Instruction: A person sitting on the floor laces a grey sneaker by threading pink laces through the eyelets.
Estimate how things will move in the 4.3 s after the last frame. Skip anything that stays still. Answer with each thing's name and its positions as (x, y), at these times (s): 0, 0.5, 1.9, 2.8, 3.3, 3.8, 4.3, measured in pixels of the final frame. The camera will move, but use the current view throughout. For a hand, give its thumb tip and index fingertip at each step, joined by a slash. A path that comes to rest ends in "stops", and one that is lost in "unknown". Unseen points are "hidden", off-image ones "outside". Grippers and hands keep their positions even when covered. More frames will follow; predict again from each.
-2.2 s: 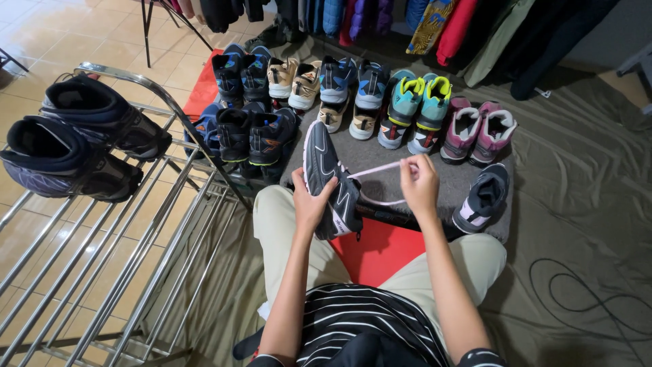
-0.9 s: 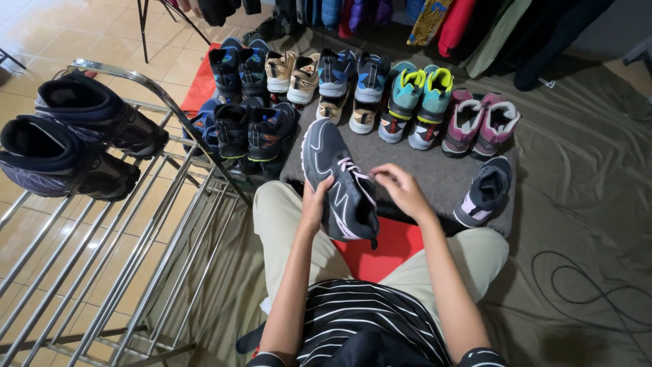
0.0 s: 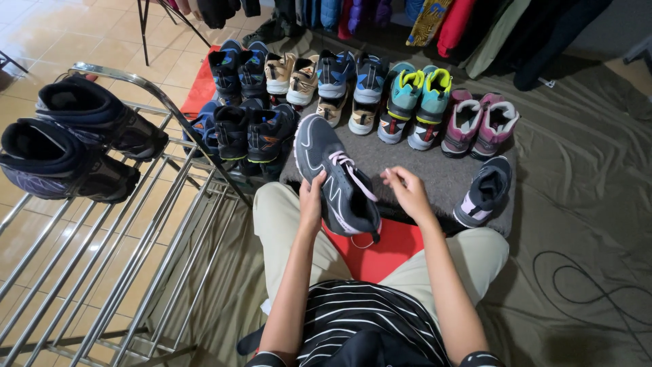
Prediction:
grey sneaker with pink trim: (335, 176) (359, 186) (386, 174) stops
pink shoelace: (350, 171) (374, 186) (362, 170) (358, 170) (345, 167) (358, 169) (345, 171)
left hand: (322, 172)/(321, 171) (349, 173)/(341, 162) (355, 180)/(353, 175) (359, 179)/(350, 176) (323, 164)/(326, 174) (361, 178)/(354, 179) (316, 166)/(315, 169)
right hand: (387, 171)/(381, 176) (380, 166)/(366, 170) (385, 162)/(396, 152) (382, 162)/(399, 147) (382, 166)/(397, 151) stops

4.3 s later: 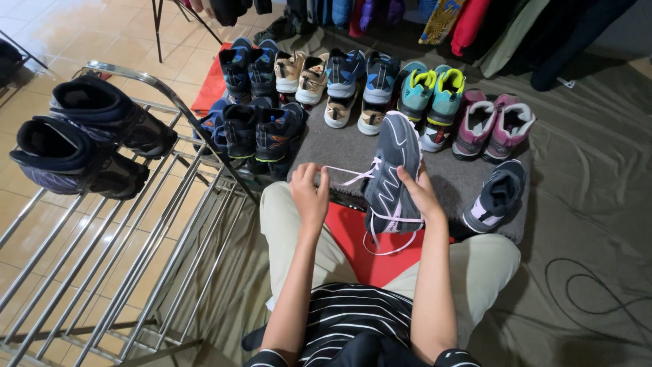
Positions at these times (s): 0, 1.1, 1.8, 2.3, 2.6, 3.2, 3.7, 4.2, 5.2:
grey sneaker with pink trim: (395, 174) (401, 174) (391, 178) (395, 176) (391, 179) (401, 175) (397, 178) (403, 170) (371, 182)
pink shoelace: (354, 174) (359, 175) (366, 177) (367, 177) (367, 179) (363, 189) (372, 176) stops
left hand: (325, 169)/(324, 172) (330, 171)/(329, 172) (363, 182)/(358, 185) (357, 180)/(355, 172) (369, 187)/(363, 187) (342, 175)/(343, 176) (368, 193)/(369, 179) (369, 197)/(369, 196) (353, 192)/(360, 178)
right hand: (396, 169)/(408, 156) (402, 168)/(416, 156) (386, 174)/(404, 158) (393, 169)/(412, 156) (387, 176)/(403, 156) (397, 167)/(419, 157) (398, 170)/(404, 159) (415, 160)/(420, 159) (390, 159)/(388, 167)

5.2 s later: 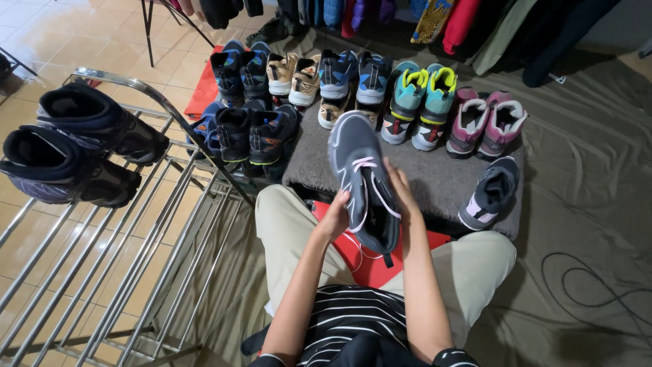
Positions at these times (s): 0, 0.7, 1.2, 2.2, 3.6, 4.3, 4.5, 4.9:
grey sneaker with pink trim: (364, 181) (349, 183) (350, 182) (345, 178) stops
left hand: (347, 191)/(353, 177) (362, 191)/(338, 166) (364, 190)/(340, 164) (359, 191)/(329, 160) (361, 187)/(327, 160) stops
right hand: (381, 157)/(381, 166) (365, 175)/(359, 166) (381, 159)/(379, 156) (381, 157)/(385, 161) (371, 174)/(373, 166) (390, 159)/(392, 157) (384, 161)/(385, 153) (361, 168)/(363, 165)

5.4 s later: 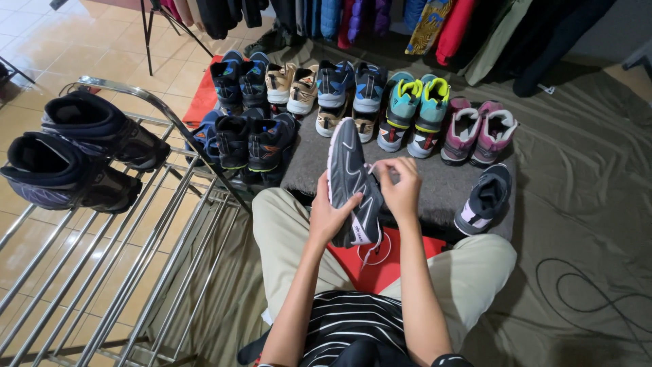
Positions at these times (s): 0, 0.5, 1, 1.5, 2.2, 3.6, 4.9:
grey sneaker with pink trim: (351, 182) (351, 183) (346, 183) (348, 185) (347, 185) (345, 186) (344, 194)
pink shoelace: (370, 169) (369, 168) (366, 166) (366, 173) (382, 169) (362, 177) (360, 180)
left hand: (364, 192)/(333, 167) (362, 193)/(332, 168) (360, 190)/(330, 170) (360, 193)/(331, 171) (360, 192)/(332, 172) (357, 193)/(327, 172) (339, 200)/(338, 190)
right hand: (378, 162)/(377, 166) (375, 170)/(373, 159) (364, 172)/(365, 171) (389, 171)/(387, 157) (402, 165)/(402, 165) (371, 179)/(370, 170) (369, 186)/(366, 177)

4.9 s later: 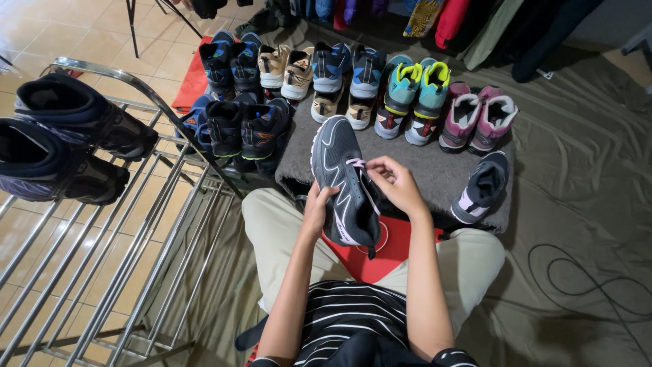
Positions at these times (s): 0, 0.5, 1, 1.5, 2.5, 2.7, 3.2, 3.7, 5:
grey sneaker with pink trim: (343, 181) (353, 187) (357, 185) (364, 188) (369, 188) (368, 185) (372, 187) (371, 185) (376, 182)
left hand: (338, 187)/(336, 177) (339, 191)/(343, 180) (339, 189)/(333, 166) (359, 186)/(357, 180) (365, 184)/(360, 180) (355, 177)/(350, 180) (347, 173)/(343, 163) (333, 166)/(331, 169) (312, 166)/(309, 167)
right hand: (369, 173)/(366, 165) (373, 155)/(363, 156) (374, 154)/(371, 151) (374, 159)/(379, 151) (374, 160)/(383, 150) (381, 157)/(388, 147) (380, 160)/(389, 150) (378, 158)/(390, 150) (385, 153)/(394, 154)

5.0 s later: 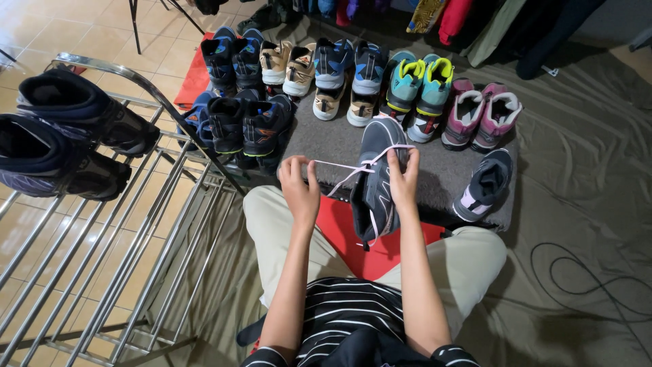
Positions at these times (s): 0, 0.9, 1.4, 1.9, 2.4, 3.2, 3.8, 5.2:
grey sneaker with pink trim: (378, 178) (375, 178) (372, 178) (376, 177) (374, 181) (386, 178) (380, 178) (331, 156)
pink shoelace: (354, 168) (353, 168) (361, 165) (356, 168) (362, 169) (369, 169) (369, 167) (352, 152)
left hand: (313, 163)/(310, 164) (319, 162)/(317, 166) (357, 177)/(351, 168) (326, 165)/(325, 167) (364, 184)/(359, 176) (349, 181)/(342, 189) (355, 183)/(354, 186) (333, 161)/(320, 162)
right hand: (387, 150)/(396, 151) (381, 151)/(392, 150) (375, 153)/(386, 150) (388, 151)/(395, 151) (379, 156)/(389, 154) (400, 152)/(409, 151) (395, 154)/(401, 151) (393, 148)/(387, 147)

